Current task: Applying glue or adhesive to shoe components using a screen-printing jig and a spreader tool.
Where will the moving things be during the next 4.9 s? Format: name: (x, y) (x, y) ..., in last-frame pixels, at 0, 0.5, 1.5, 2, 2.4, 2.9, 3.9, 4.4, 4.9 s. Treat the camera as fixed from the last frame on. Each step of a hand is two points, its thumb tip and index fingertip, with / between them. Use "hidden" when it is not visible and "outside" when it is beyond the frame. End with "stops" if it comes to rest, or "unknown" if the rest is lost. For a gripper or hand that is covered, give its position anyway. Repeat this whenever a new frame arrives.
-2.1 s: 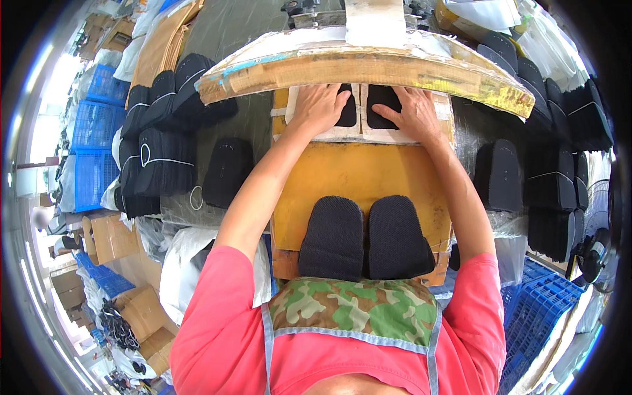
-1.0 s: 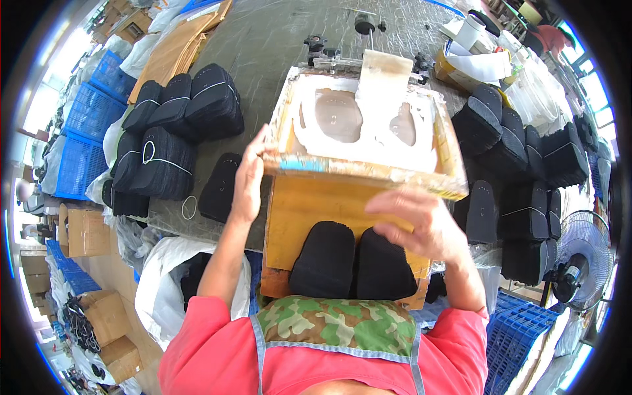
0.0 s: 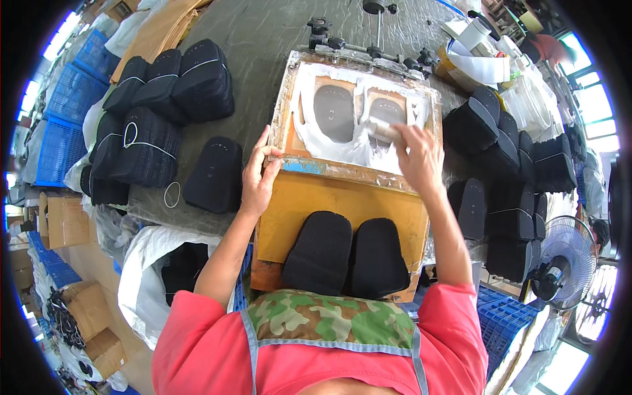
wooden screen-printing frame: (357, 120) (357, 120) (404, 99) (388, 94) stops
flat squeegee spreader: (383, 129) (334, 102) (397, 58) stops
black fabric shoe piece: (391, 140) (391, 140) (391, 140) (381, 138) (472, 187) (463, 204) (473, 211) stops
black fabric shoe piece: (336, 129) (336, 129) (336, 129) (332, 127) (328, 123) (251, 136) (223, 168) (219, 163) (219, 163)
black fabric shoe piece: (379, 257) (379, 257) (379, 257) (379, 257) (379, 257) (379, 257) (378, 257) (376, 257) (393, 193)
left hand: (276, 160)/(278, 155) (277, 160)/(279, 155) (237, 75)/(255, 51) (306, 112)/(313, 98) (303, 111)/(304, 103) (219, 130)/(218, 115) (209, 168)/(198, 149) (205, 168)/(196, 139) (310, 244)/(329, 216)
right hand: (398, 140)/(395, 129) (348, 104)/(340, 96) (421, 160)/(415, 154) (400, 123)/(403, 113) (488, 189)/(494, 176) (484, 206)/(488, 193) (378, 251)/(388, 213) (382, 250)/(388, 223) (406, 174)/(410, 165)

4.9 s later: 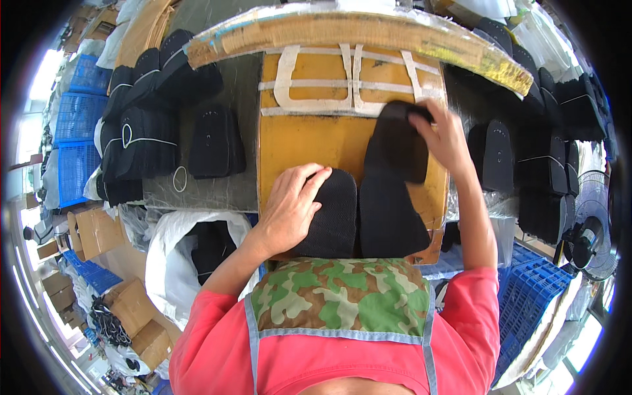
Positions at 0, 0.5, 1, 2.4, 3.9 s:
black fabric shoe piece: (400, 141) (382, 82) stops
black fabric shoe piece: (328, 212) (329, 214) (327, 215) (315, 81) (329, 79)
left hand: (315, 206)/(329, 173) (316, 208)/(328, 192) (311, 201)/(325, 188) (357, 81)/(345, 54) (333, 69)/(318, 46)
right hand: (413, 118)/(417, 109) (371, 72)/(378, 50) (360, 89)/(378, 51) (366, 77)/(375, 54) (373, 81)/(383, 56)

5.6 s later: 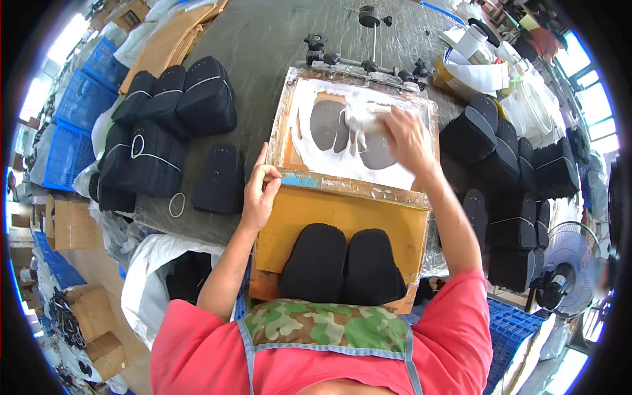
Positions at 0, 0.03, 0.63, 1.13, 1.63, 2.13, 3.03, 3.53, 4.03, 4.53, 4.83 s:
wooden screen-printing frame: (354, 134) (350, 130) (347, 131) (349, 129) (353, 121) (381, 98) stops
flat squeegee spreader: (367, 117) (369, 136) (360, 151) (328, 141) (381, 60) stops
black fabric shoe piece: hidden hidden hidden hidden hidden (385, 150) (469, 218) (461, 220) (452, 226) hidden hidden
black fabric shoe piece: hidden hidden hidden hidden hidden (329, 138) (321, 132) (191, 182) (227, 173) (220, 176) (220, 176)
black fabric shoe piece: (314, 262) (314, 262) (314, 262) (314, 262) (314, 262) (314, 262) (314, 262) (314, 262) (314, 262) (323, 260) (330, 253)
left hand: (274, 176)/(274, 175) (272, 176)/(271, 175) (274, 176)/(274, 174) (276, 175)/(276, 174) (254, 152)/(262, 146) (255, 111)/(259, 100) (290, 121)/(289, 107) (174, 186)/(173, 175) (212, 174)/(214, 163) (327, 236)/(332, 211) (334, 236)/(337, 211)
right hand: (388, 124)/(384, 115) (386, 140)/(382, 134) (372, 161)/(371, 151) (352, 136)/(342, 128) (415, 55)/(405, 35) (397, 147)/(401, 136) (481, 222)/(489, 210) (469, 200)/(486, 178) (463, 202)/(478, 179) (382, 254)/(383, 219) (381, 244)/(382, 212)

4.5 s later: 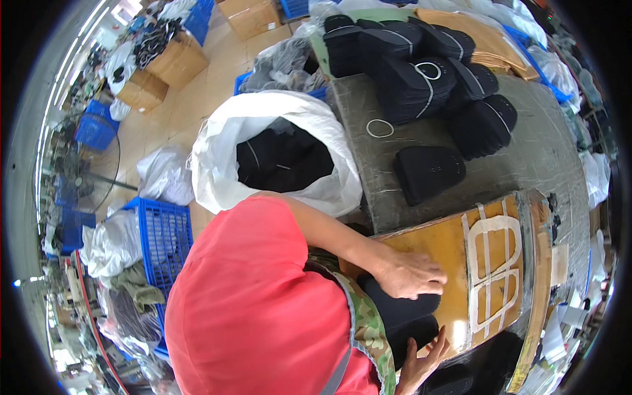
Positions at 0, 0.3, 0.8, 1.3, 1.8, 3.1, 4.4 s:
black fabric shoe piece: (413, 338) (415, 338) (451, 349) (490, 295) (496, 296) (487, 293) (488, 292)
black fabric shoe piece: (400, 304) (405, 305) (400, 321) (395, 303) (409, 305) (394, 296) (482, 252)
left hand: (417, 295)/(442, 290) (416, 299)/(439, 292) (410, 303)/(437, 300) (404, 294)/(436, 291) (410, 298)/(430, 290) (403, 284)/(425, 295) (498, 252)/(508, 242)
right hand: (409, 342)/(440, 329) (423, 339)/(451, 328) (474, 346)/(483, 340) (507, 296)/(512, 297) (500, 282)/(516, 274) (482, 283)/(506, 281) (476, 282)/(511, 284)

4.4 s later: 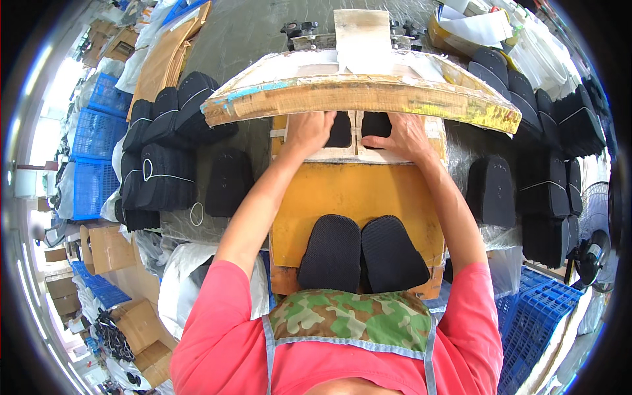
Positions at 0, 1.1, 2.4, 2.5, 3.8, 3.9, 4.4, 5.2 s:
wooden screen-printing frame: (360, 84) (360, 84) (342, 102) (341, 108) (353, 116) (348, 115) (362, 117) (366, 79)
flat squeegee spreader: (362, 39) (362, 39) (362, 39) (362, 39) (394, 70) (384, 95) (379, 63) (370, 39)
black fabric shoe piece: (380, 126) (381, 127) (379, 143) hidden hidden hidden hidden (393, 130)
black fabric shoe piece: (331, 129) (333, 127) (315, 144) hidden hidden hidden hidden (328, 128)
left hand: (333, 110)/(327, 94) (339, 110)/(334, 95) (213, 134)/(245, 111) (240, 162)/(267, 150) (287, 169)/(288, 166) (284, 170)/(285, 167) (280, 168)/(281, 161) (306, 122)/(306, 111)
right hand: (363, 141)/(380, 92) (377, 120)/(385, 99) (390, 210)/(377, 182) (389, 197)/(371, 169) (410, 76)/(402, 65) (407, 101)/(398, 90) (399, 45)/(391, 32) (401, 114)/(410, 94)

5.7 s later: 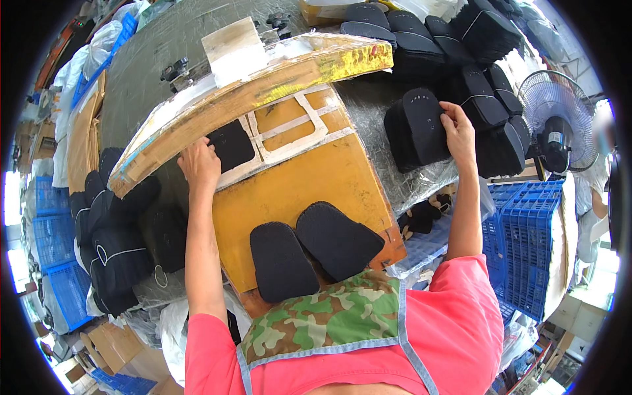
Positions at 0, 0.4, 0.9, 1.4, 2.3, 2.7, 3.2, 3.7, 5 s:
black fabric shoe piece: (425, 124) (412, 126) (412, 125) (417, 129) stops
black fabric shoe piece: (229, 145) (158, 222) (161, 247) stops
black fabric shoe piece: (338, 239) (338, 239) (338, 239) (334, 239) (285, 125) (278, 127) (267, 123) (274, 125) (278, 125)
black fabric shoe piece: (282, 261) (282, 261) (282, 261) (282, 261) (284, 265) (271, 263) (225, 155) (233, 148) (228, 149)
left hand: (209, 147)/(204, 140) (149, 233)/(140, 226) (158, 249)/(155, 240) (168, 247)/(160, 236) (271, 259)/(272, 249) (252, 248)/(247, 227) (203, 137)/(203, 129) (237, 130)/(218, 119) (191, 142)/(188, 135)
right hand: (442, 115)/(441, 104) (434, 116)/(433, 104) (414, 139)/(431, 104) (343, 229)/(323, 196) (274, 99)/(272, 83) (267, 111)/(265, 94) (264, 146)/(261, 96) (268, 144)/(264, 98) (280, 118)/(280, 98)

